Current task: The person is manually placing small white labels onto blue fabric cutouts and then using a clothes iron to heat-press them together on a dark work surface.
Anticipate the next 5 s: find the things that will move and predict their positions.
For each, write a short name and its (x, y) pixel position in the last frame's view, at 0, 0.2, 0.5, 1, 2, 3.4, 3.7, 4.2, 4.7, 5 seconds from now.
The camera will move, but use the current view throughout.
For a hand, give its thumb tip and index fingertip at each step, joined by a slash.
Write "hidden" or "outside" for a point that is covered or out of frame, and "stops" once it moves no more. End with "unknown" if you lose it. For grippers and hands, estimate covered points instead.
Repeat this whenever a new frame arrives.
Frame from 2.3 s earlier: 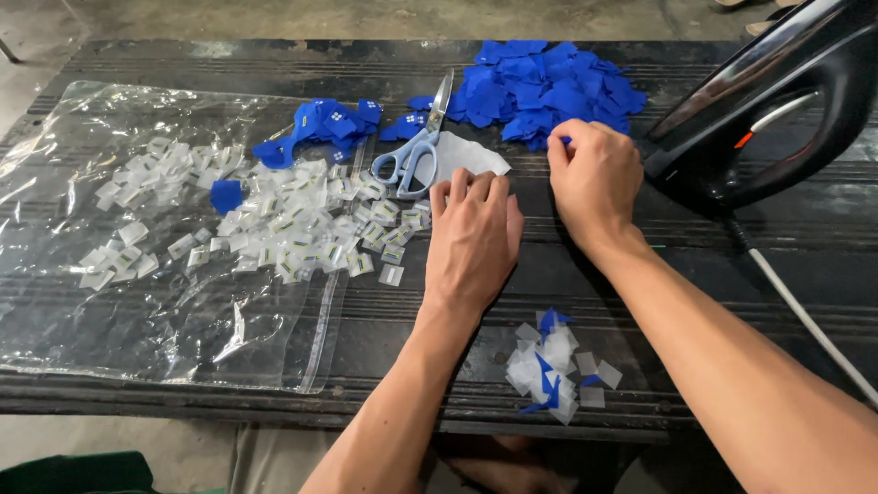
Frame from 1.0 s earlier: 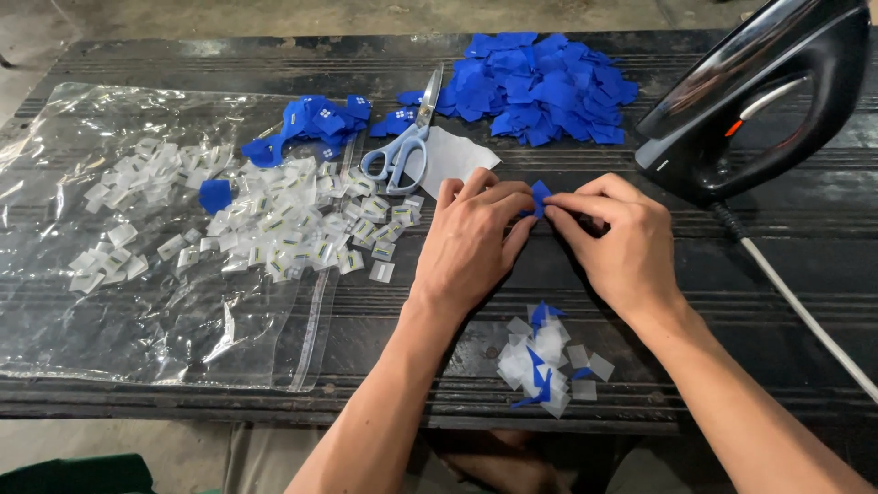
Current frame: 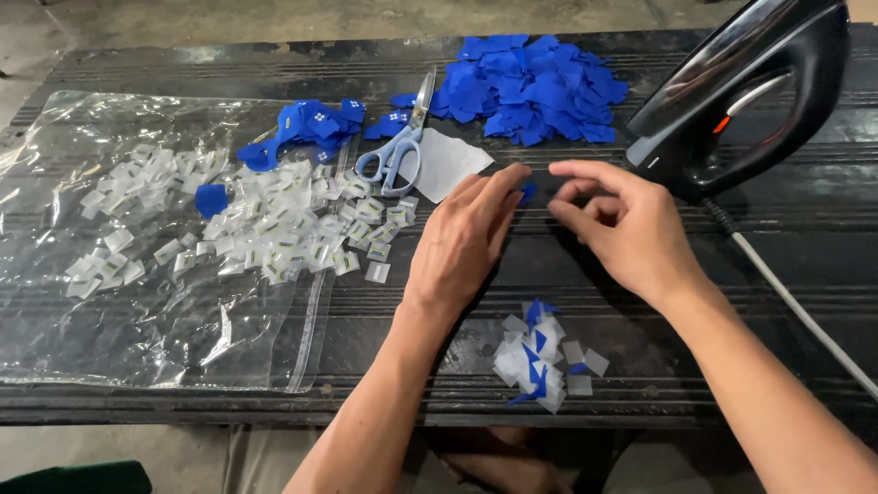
left hand: (518, 200)/(531, 166) (514, 196)/(533, 167) (511, 212)/(523, 187) (512, 208)/(514, 206) (537, 206)/(525, 216) (325, 233)/(329, 232) (338, 238)/(338, 239) (341, 240)/(340, 241) (333, 237)/(331, 238) (335, 243)/(332, 224)
right hand: (548, 211)/(554, 171) (536, 210)/(532, 194) (537, 196)/(531, 178) (535, 183)/(530, 173) (533, 200)/(535, 187) (550, 183)/(548, 181) stops

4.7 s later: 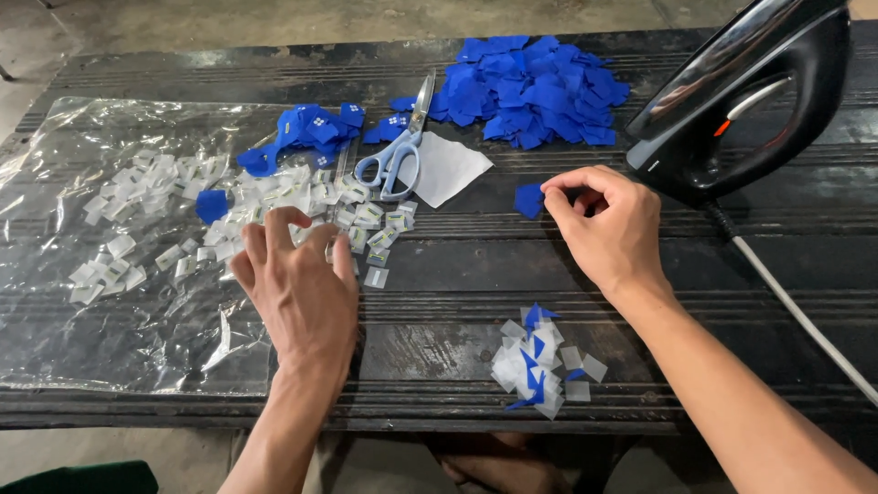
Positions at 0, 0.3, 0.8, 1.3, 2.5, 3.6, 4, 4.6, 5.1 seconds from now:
left hand: (332, 242)/(331, 243) (334, 248)/(331, 229) (331, 251)/(337, 243) (329, 243)/(331, 237) (326, 224)/(332, 221) (511, 184)/(519, 182) (523, 220)/(530, 217) stops
right hand: (548, 190)/(548, 189) (549, 192)/(547, 189) (546, 192)/(547, 192) (547, 192)/(547, 189) (548, 191)/(548, 189) (528, 194)/(535, 184) (536, 199)/(541, 188) (533, 198)/(540, 173) (529, 197)/(534, 163)

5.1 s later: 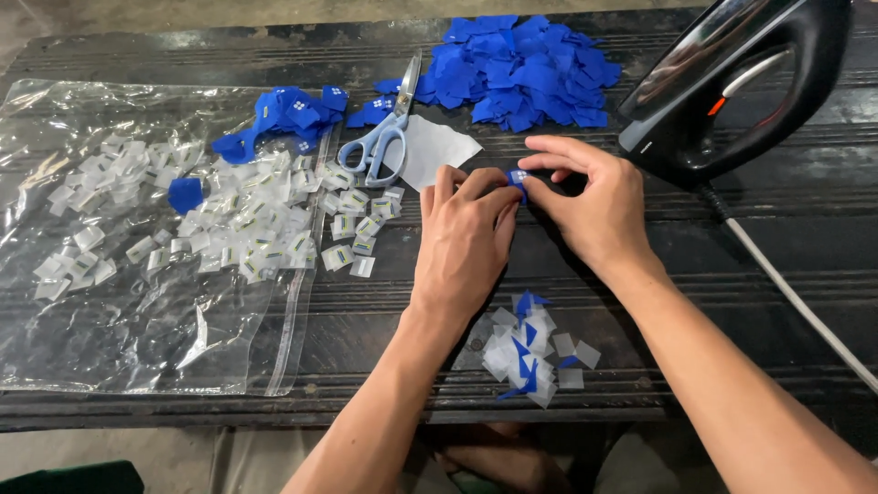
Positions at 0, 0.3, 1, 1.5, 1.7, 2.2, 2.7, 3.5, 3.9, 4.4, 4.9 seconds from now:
white paper sheet: (435, 151) (435, 151) (435, 151) (435, 151) (435, 151) (435, 151) (493, 141) (525, 172) (528, 174) (530, 182) (523, 183)
left hand: (510, 209)/(518, 202) (511, 211)/(518, 202) (511, 211)/(519, 201) (511, 213)/(519, 203) (512, 213)/(520, 201) (468, 195)/(461, 190) (505, 192)/(510, 162) (528, 219)/(535, 206) (530, 221)/(534, 217) (522, 192)/(501, 158) (528, 208)/(502, 171)
right hand: (519, 180)/(523, 145) (520, 179)/(524, 147) (521, 175)/(526, 143) (557, 173)/(543, 156) (547, 179)/(537, 160) (558, 174)/(544, 158) (593, 127)/(549, 137) (569, 187)/(570, 169) (590, 179)/(575, 165) (582, 182)/(569, 167) (560, 198)/(557, 182)

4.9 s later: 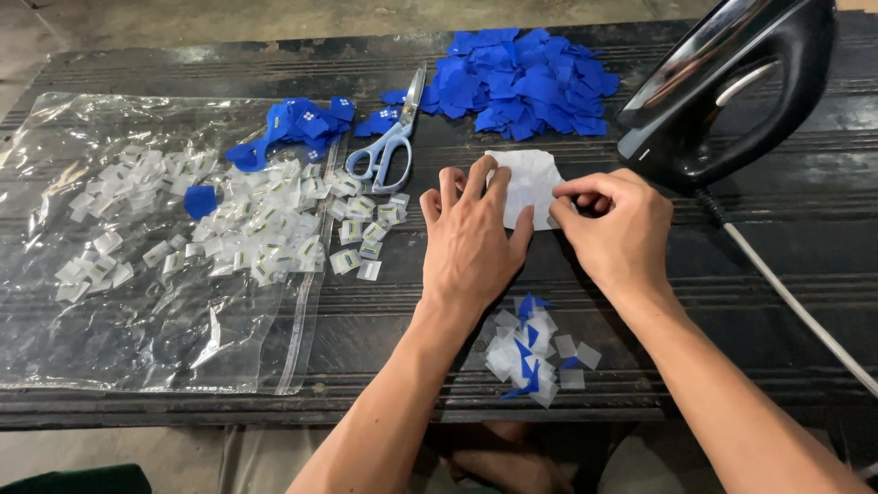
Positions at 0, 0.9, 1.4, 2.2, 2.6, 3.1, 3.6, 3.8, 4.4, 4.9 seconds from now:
black clothes iron: (734, 91) (742, 69) (698, 93) (675, 167) (677, 164) (682, 166) (674, 163) (678, 163) (676, 165) (728, 67)
right hand: (561, 203)/(557, 189) (746, 102)/(753, 118) (709, 5)/(745, 99) (604, 134)/(688, 146) (601, 129)/(696, 143) (609, 134)/(687, 144) (601, 132)/(687, 138) (606, 129)/(692, 139) (606, 134)/(679, 136) outside/(786, 36)

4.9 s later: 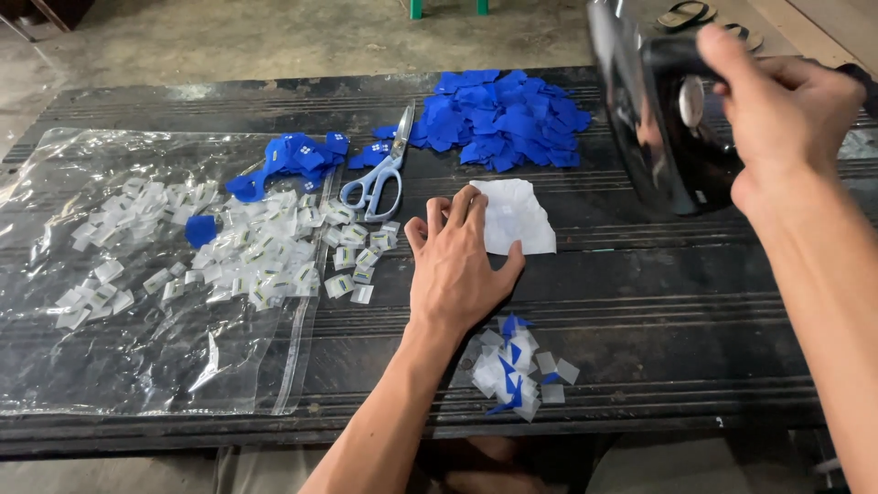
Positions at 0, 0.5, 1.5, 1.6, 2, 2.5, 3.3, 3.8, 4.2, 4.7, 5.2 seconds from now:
blue fabric cutout: hidden hidden hidden hidden (503, 217) (501, 215) (503, 219) (502, 217) (508, 217) (514, 207) (524, 212)
white paper sheet: (512, 217) (512, 217) (504, 203) (501, 201) (493, 194) (445, 188) (421, 187) stops
black clothes iron: (679, 110) (703, 114) (706, 127) stops
left hand: (519, 246)/(484, 206) (519, 243)/(484, 202) (507, 229)/(503, 230) (500, 221)/(498, 223) (484, 211)/(483, 213) (480, 215)/(448, 192) (502, 226)/(487, 193) (504, 237)/(489, 212) (495, 217)/(495, 216) (499, 214)/(501, 220) (506, 218)/(507, 218)
right hand: (710, 35)/(725, 85) (800, 78)/(748, 123) (571, 215)/(567, 211) (558, 220)/(548, 215) (521, 234)/(507, 220) (520, 237)/(506, 221) (526, 212)/(510, 200) (510, 221)/(509, 201) (516, 217)/(514, 197) (505, 221)/(517, 209) (508, 219)/(519, 201)

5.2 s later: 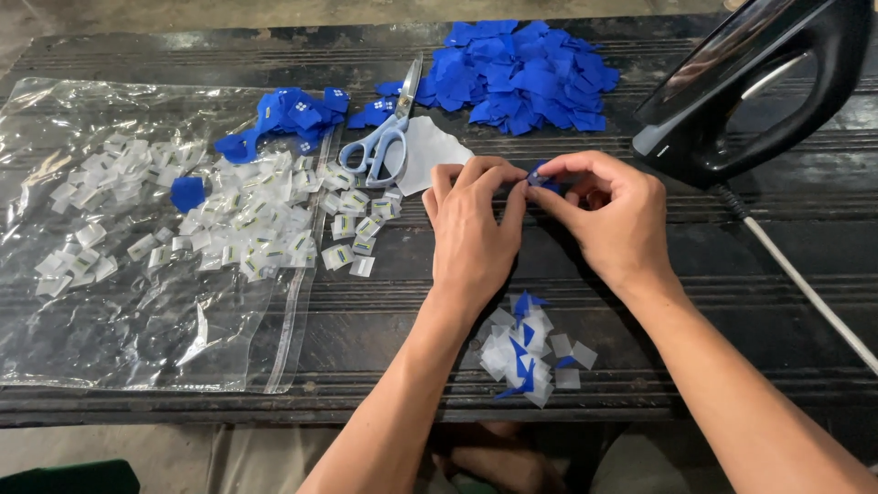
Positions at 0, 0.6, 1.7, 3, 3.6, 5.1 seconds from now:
blue fabric cutout: (543, 181) (532, 175) (507, 174) (498, 176) (386, 100) (378, 110)
small translucent white label: (535, 176) (533, 172) (534, 294) hidden hidden hidden
left hand: (523, 188)/(524, 187) (518, 185)/(522, 187) (488, 176)/(495, 177) (476, 175)/(488, 179) (439, 181)/(452, 173) (499, 191)/(510, 202)
right hand: (525, 189)/(538, 169) (529, 186)/(541, 172) (539, 290)/(541, 282) (515, 181)/(515, 160) (412, 109)/(405, 94) (524, 192)/(522, 167)

